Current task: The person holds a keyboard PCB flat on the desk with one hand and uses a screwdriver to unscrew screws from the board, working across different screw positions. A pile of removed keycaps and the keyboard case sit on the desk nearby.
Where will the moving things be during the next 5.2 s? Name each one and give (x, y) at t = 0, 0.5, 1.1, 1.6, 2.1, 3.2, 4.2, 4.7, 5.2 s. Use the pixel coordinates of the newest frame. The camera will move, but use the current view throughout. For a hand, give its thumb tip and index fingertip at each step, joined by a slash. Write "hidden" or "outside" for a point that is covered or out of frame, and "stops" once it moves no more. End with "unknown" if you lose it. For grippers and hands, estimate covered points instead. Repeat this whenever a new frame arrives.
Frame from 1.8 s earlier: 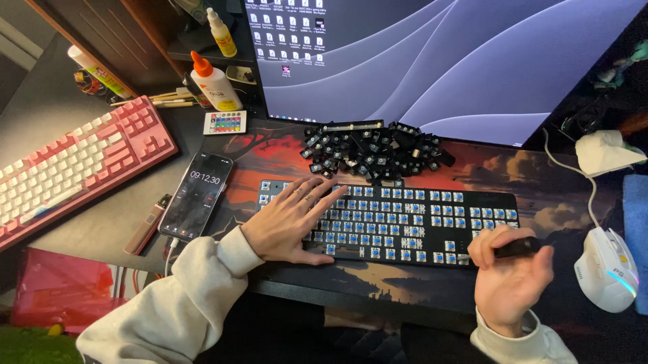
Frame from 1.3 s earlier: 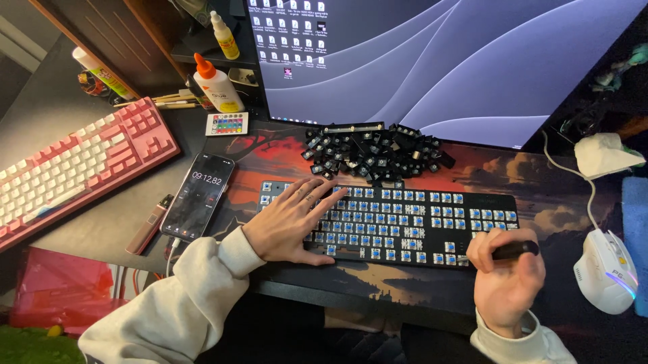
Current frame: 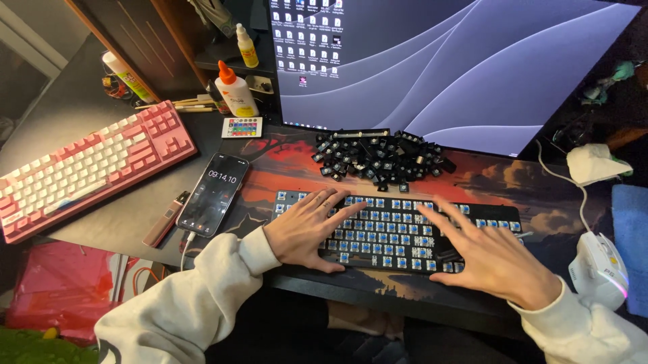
keyboard PCB with black plate and blue switches: (398, 233) (398, 233) (405, 234) (406, 220) (400, 198) (412, 168) (409, 182) (423, 182) (430, 186)
black-handled screwdriver: (476, 256) (472, 241) (480, 241) (486, 250) (492, 208) (475, 152) (482, 164) (485, 160) (487, 156)
left hand: (340, 267)/(362, 201) (343, 268)/(364, 203) (342, 266)/(362, 202) (343, 236)/(364, 196) (338, 185)/(348, 173) (313, 146)/(319, 124) (371, 152)/(372, 143) (382, 209)/(379, 147) (367, 216)/(391, 161)
right hand: (435, 276)/(425, 203) (443, 280)/(427, 200) (452, 279)/(434, 210) (467, 263)/(458, 228) (478, 217)/(454, 191) (451, 153)/(450, 138) (463, 164)/(463, 153) (463, 161)/(462, 152) (470, 155)/(468, 154)

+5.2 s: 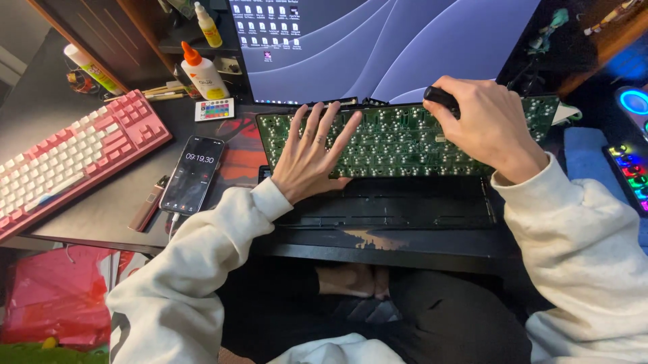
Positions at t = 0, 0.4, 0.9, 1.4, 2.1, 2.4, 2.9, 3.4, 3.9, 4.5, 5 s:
keyboard PCB with black plate and blue switches: (402, 140) (392, 177) (381, 189) (381, 191) (380, 189) (382, 191) stops
black-handled screwdriver: (450, 102) (438, 137) (424, 154) (418, 178) (416, 177) (418, 178) (528, 123) (548, 134) (545, 130) (548, 141) (528, 171)
left hand: (347, 176)/(363, 113) (343, 213)/(358, 135) (343, 224)/(352, 152) (344, 227)/(356, 152) (341, 226)/(360, 148) (345, 224)/(362, 148) (346, 217)/(366, 141) (354, 213)/(364, 141) (358, 211)/(369, 140) (356, 212)/(363, 141) (348, 219)/(358, 152)
right hand: (434, 103)/(433, 104) (421, 142)/(416, 140) (411, 160)/(410, 154) (395, 226)/(392, 160) (403, 221)/(394, 155) (404, 222)/(397, 155) (557, 116)/(535, 116) (577, 126)/(552, 130) (584, 124)/(560, 124) (588, 130)/(558, 135) (571, 153)/(556, 154)

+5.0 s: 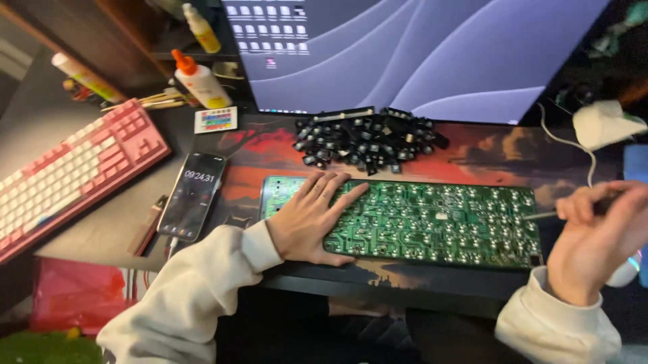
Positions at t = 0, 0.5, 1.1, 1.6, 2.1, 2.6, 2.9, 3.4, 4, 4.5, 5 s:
right hand: (641, 197)/(618, 190) (625, 192)/(601, 187) (632, 194)/(613, 187) (626, 188)/(593, 193) (633, 191)/(617, 185) (633, 195)/(597, 186) outside/(588, 194) outside/(599, 186) outside/(576, 187) (618, 186)/(596, 177) (622, 192)/(611, 183)

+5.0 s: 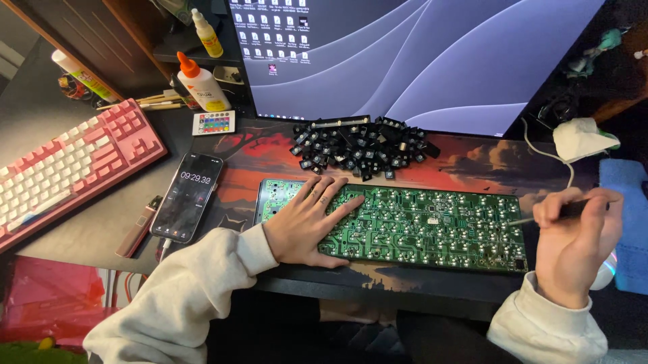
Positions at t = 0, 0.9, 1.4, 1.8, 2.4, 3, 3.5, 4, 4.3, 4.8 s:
right hand: (601, 203)/(590, 196) (635, 207)/(576, 213) (640, 218)/(573, 205) (594, 206)/(589, 201) (598, 202)/(587, 202) (632, 204)/(575, 202) (642, 207)/(573, 195) (627, 203)/(579, 187) (627, 199)/(568, 198) (638, 204)/(569, 211)

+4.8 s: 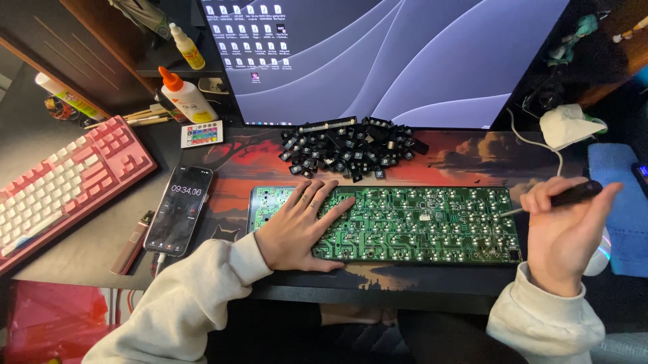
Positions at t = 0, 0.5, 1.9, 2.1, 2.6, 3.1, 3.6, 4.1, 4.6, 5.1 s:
right hand: (622, 190)/(556, 201) (630, 197)/(558, 185) (584, 195)/(563, 185) (596, 192)/(573, 187) (586, 196)/(571, 189) (582, 194)/(576, 190) (579, 196)/(577, 185) (578, 191)/(574, 192) (576, 194)/(574, 185) (603, 191)/(561, 191)

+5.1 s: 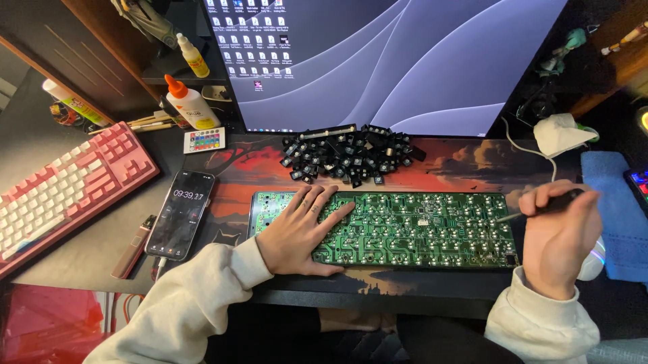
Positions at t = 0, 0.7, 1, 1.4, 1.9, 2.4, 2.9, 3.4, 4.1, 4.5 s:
right hand: (597, 197)/(556, 197) (578, 195)/(567, 198) (626, 209)/(546, 202) (586, 200)/(564, 198) (592, 198)/(568, 191) (612, 207)/(556, 192) (605, 203)/(561, 186) (585, 200)/(571, 193) (604, 201)/(550, 196) (582, 200)/(569, 191)

